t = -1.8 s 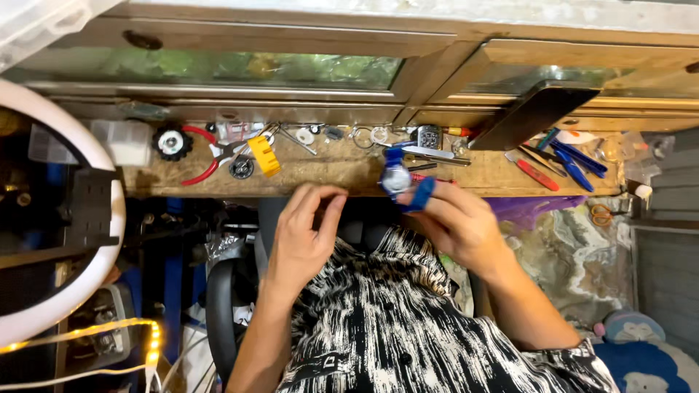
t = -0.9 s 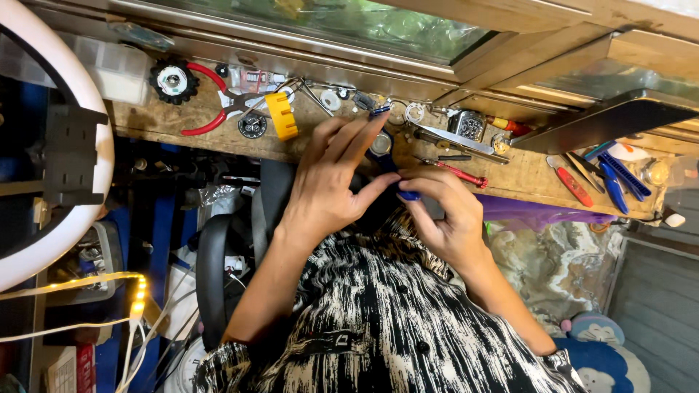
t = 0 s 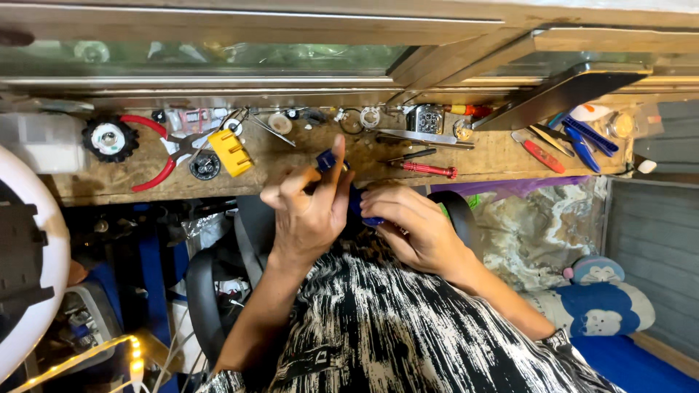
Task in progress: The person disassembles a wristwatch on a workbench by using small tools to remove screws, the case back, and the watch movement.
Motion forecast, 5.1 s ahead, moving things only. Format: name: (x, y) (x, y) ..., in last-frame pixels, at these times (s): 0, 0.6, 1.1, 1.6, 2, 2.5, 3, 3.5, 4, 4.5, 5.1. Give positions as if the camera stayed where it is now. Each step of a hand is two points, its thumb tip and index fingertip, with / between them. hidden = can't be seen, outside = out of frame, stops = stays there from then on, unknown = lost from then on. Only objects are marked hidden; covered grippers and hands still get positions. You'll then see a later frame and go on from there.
blue wristwatch: (342, 180) (344, 166) (344, 165) (348, 164) (346, 166) (346, 166) (346, 167) (342, 169) (344, 167) stops
red precision screwdriver: (426, 168) (426, 168) (426, 168) (429, 168) (434, 163) (420, 163) (418, 163) (397, 163) (395, 163) (388, 174) hidden
left hand: (349, 172)/(345, 149) (365, 185)/(330, 124) (367, 194)/(335, 124) (369, 192)/(346, 128) stops
right hand: (373, 220)/(360, 212) (376, 224)/(365, 217) (399, 217)/(396, 196) (438, 179)/(441, 165) (447, 170)/(453, 157) (413, 169)/(415, 165) (420, 169)/(408, 156) (399, 169)/(390, 158) (395, 169)/(385, 159) (376, 179)/(377, 171) (376, 177)/(381, 180)

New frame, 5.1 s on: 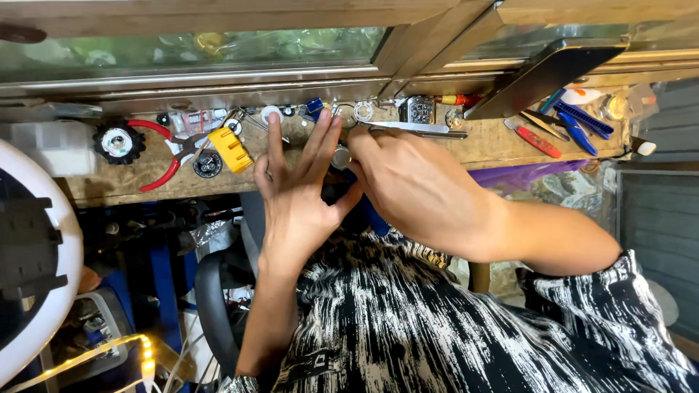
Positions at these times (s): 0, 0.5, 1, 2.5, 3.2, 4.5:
thin black screwdriver: (410, 150) (410, 150) (410, 150) (410, 150) (414, 157) (383, 148)
left hand: (363, 185)/(337, 122) (366, 187)/(340, 123) (370, 184)/(337, 122) (369, 186)/(340, 125) (368, 186)/(338, 124) (365, 188)/(338, 168)
right hand: (365, 162)/(370, 165) (381, 163)/(380, 175) (368, 164)/(394, 169) (400, 124)/(389, 117) (410, 162)/(411, 152) (363, 157)/(363, 150)

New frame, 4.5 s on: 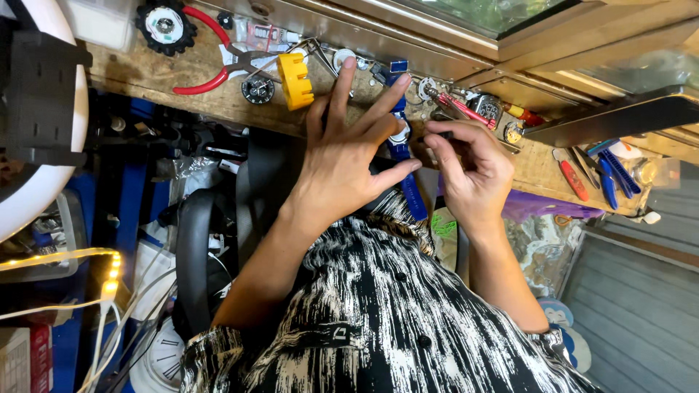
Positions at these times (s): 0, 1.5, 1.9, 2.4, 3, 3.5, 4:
right hand: (432, 134)/(435, 127) (429, 142)/(440, 120) (432, 141)/(444, 128) (431, 140)/(440, 128) (425, 152)/(429, 137) (429, 147)/(425, 132) (431, 146)/(427, 130)

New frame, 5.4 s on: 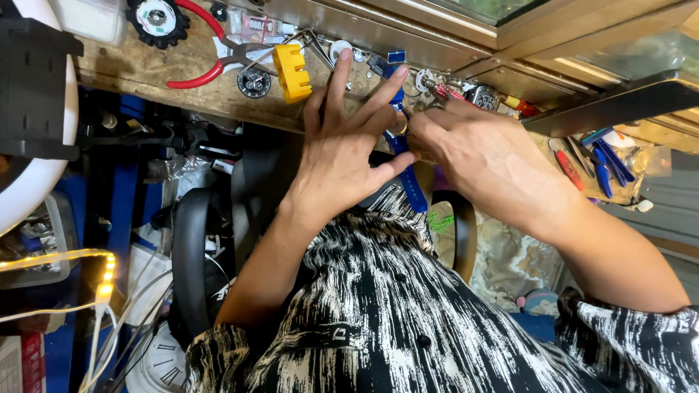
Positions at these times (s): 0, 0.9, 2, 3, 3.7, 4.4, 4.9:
thin black screwdriver: hidden hidden hidden (423, 147) (435, 138) (466, 100) (451, 108)
left hand: (410, 161)/(389, 140) (415, 160)/(389, 138) (413, 162)/(393, 136) (416, 157)/(409, 85) (415, 156)/(398, 125) stops
right hand: (431, 158)/(436, 148) (430, 162)/(423, 133) (423, 166)/(427, 141) (408, 143)/(411, 133) (423, 126)/(432, 112) (456, 110)/(462, 61) (427, 114)/(427, 101)

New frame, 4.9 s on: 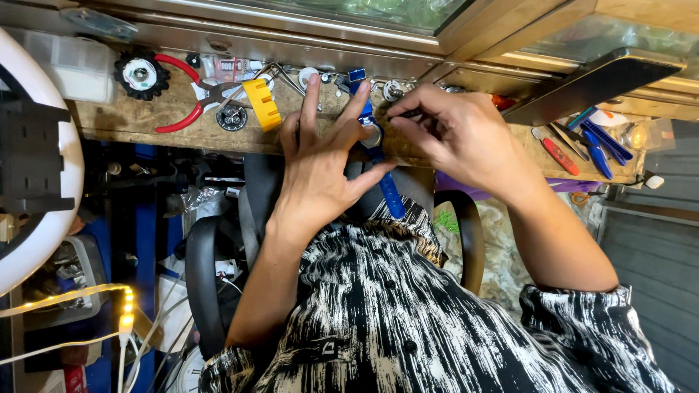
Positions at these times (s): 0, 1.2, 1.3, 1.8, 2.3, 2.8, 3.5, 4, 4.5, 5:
left hand: (393, 168)/(371, 141) (396, 166)/(372, 109) (396, 168)/(373, 94) (395, 170)/(376, 96) (397, 167)/(373, 91) (391, 167)/(369, 142) (394, 165)/(367, 146) (397, 167)/(378, 118) (398, 168)/(377, 96) (396, 168)/(380, 102)
right hand: (393, 126)/(392, 115) (381, 123)/(400, 120) (397, 124)/(399, 125) (386, 114)/(404, 123) (403, 119)/(373, 91) (386, 138)/(392, 105) (372, 131)/(393, 99) (395, 137)/(378, 121) (378, 175)/(368, 96) (401, 142)/(378, 116)

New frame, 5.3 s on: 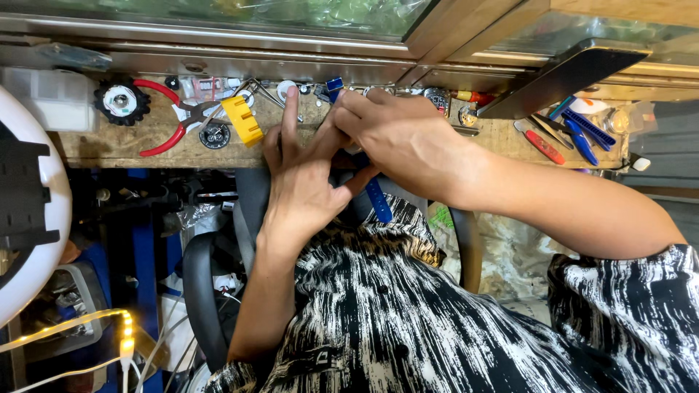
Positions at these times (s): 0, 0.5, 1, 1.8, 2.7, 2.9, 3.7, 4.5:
thin black screwdriver: hidden hidden (362, 126) (366, 124) (404, 109) (392, 122) (359, 112) (352, 119)
left hand: (378, 170)/(353, 115) (376, 170)/(347, 99) (376, 169)/(341, 100) (372, 174)/(339, 123) (375, 173)/(340, 103) (378, 174)/(344, 122) (374, 170)/(339, 100) (374, 171)/(340, 101)
right hand: (374, 140)/(354, 128) (366, 130)/(369, 128) (361, 130)/(368, 123) (356, 139)/(362, 130) (408, 115)/(402, 102) (379, 131)/(373, 112) (346, 123)/(338, 113) (339, 133)/(335, 122)

